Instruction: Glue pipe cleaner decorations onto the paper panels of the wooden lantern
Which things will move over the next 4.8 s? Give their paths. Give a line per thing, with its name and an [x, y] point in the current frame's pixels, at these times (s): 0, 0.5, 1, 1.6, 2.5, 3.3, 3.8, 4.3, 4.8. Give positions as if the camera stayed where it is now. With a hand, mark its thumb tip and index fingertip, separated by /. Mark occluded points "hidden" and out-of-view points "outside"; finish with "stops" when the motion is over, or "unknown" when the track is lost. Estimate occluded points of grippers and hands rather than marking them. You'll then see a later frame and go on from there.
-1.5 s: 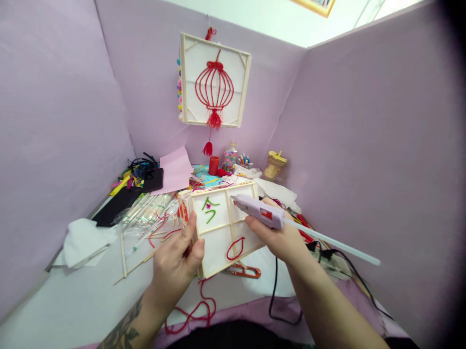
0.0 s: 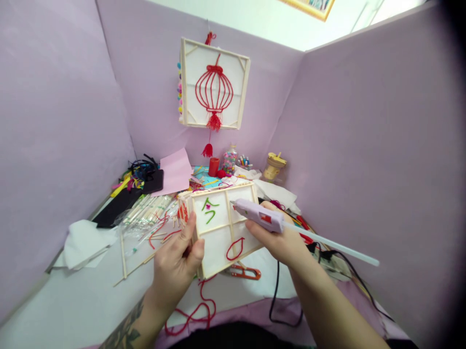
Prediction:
lilac hot glue gun: [262, 216] [262, 219] [261, 221] [262, 224] [264, 230] [266, 257] stops
short red yarn piece: [235, 248] [235, 248] [234, 248] [234, 247] [234, 246] [231, 241] [232, 243] [317, 293] [230, 230]
left hand: [199, 239]/[196, 215] [200, 238]/[194, 214] [199, 237]/[193, 215] [198, 237]/[193, 214] [197, 237]/[191, 214] [193, 233]/[184, 209] [195, 235]/[186, 210] [196, 236]/[190, 209] [198, 238]/[193, 214]
right hand: [246, 223]/[257, 224] [247, 224]/[253, 224] [248, 227]/[253, 225] [249, 230]/[259, 229] [253, 233]/[261, 245] [271, 238]/[265, 234] [247, 233]/[245, 236] [298, 233]/[297, 237] [237, 199]/[230, 202]

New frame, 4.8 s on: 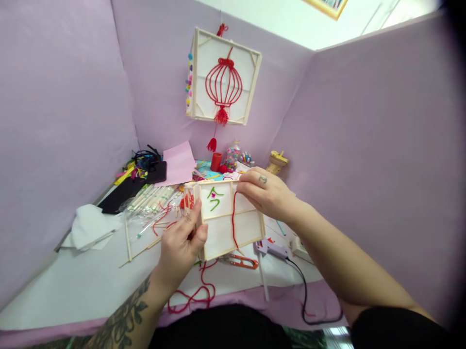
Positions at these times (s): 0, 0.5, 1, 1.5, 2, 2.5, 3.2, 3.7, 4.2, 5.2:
right hand: [243, 190]/[236, 193] [241, 186]/[234, 189] [248, 200]/[242, 198] [244, 195]/[239, 198] [243, 192]/[237, 193] [244, 190]/[238, 191] [246, 225]/[239, 222] [249, 227]/[241, 221] [238, 212]/[233, 215] [253, 206]/[248, 207]

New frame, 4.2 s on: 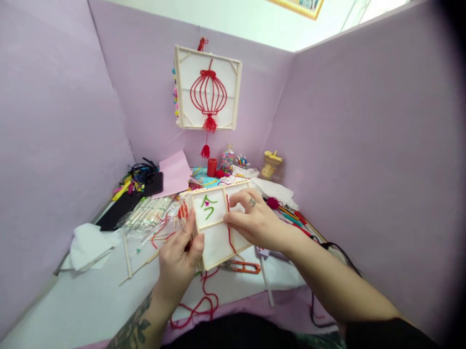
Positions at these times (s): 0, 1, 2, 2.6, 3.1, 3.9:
right hand: [231, 218]/[227, 222] [245, 211]/[240, 212] [241, 205]/[236, 208] [242, 205]/[236, 208] [242, 209]/[234, 208] [243, 209]/[235, 206]

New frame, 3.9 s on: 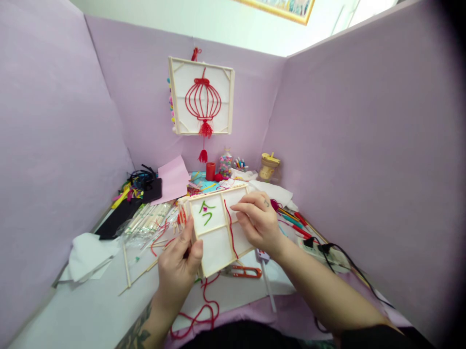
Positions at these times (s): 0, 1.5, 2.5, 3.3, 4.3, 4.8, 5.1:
right hand: [240, 213]/[232, 211] [233, 237]/[236, 242] [235, 218]/[227, 216] [238, 218]/[229, 211] [240, 221]/[230, 218] [239, 221]/[229, 216] [240, 221]/[229, 214]

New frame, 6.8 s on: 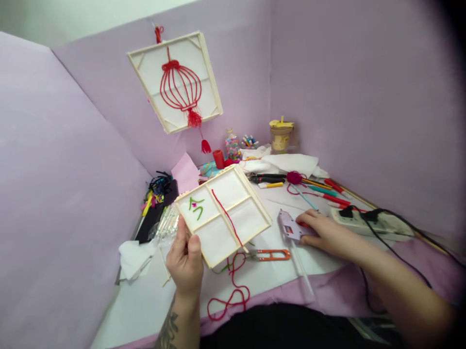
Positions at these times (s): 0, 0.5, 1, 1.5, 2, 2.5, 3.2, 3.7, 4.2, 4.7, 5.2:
wooden lantern frame with green character: [222, 213] [224, 215] [226, 217] stops
lilac hot glue gun: [293, 228] [288, 213] [286, 212] [274, 212] [270, 213] stops
right hand: [302, 236]/[297, 227] [292, 224]/[274, 217] [276, 226]/[267, 221] [263, 223]/[265, 222] [258, 224]/[269, 221] [256, 223]/[269, 219] [256, 223]/[268, 217] stops

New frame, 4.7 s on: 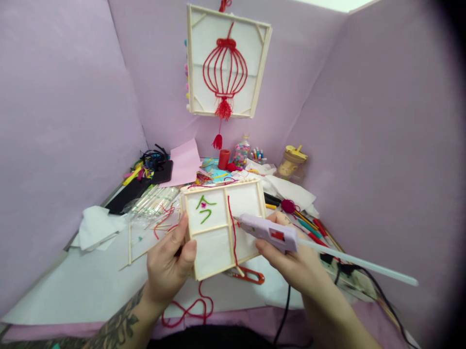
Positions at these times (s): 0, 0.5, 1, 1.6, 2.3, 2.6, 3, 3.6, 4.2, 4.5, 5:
lilac hot glue gun: [270, 233] [271, 232] [272, 233] [274, 232] [325, 238] [276, 240] hidden hidden hidden hidden hidden
short red yarn piece: [234, 229] [234, 228] [235, 228] [234, 228] [232, 227] [229, 223] [233, 224] [239, 223] [236, 217] stops
right hand: [257, 239]/[266, 238] [257, 238]/[264, 236] [258, 239]/[266, 239] [260, 238]/[269, 239] [325, 248]/[292, 236] [289, 255]/[280, 233] [257, 243]/[254, 244] [250, 229]/[243, 226] [252, 218]/[242, 224] [252, 217]/[241, 223] [251, 217]/[238, 221]

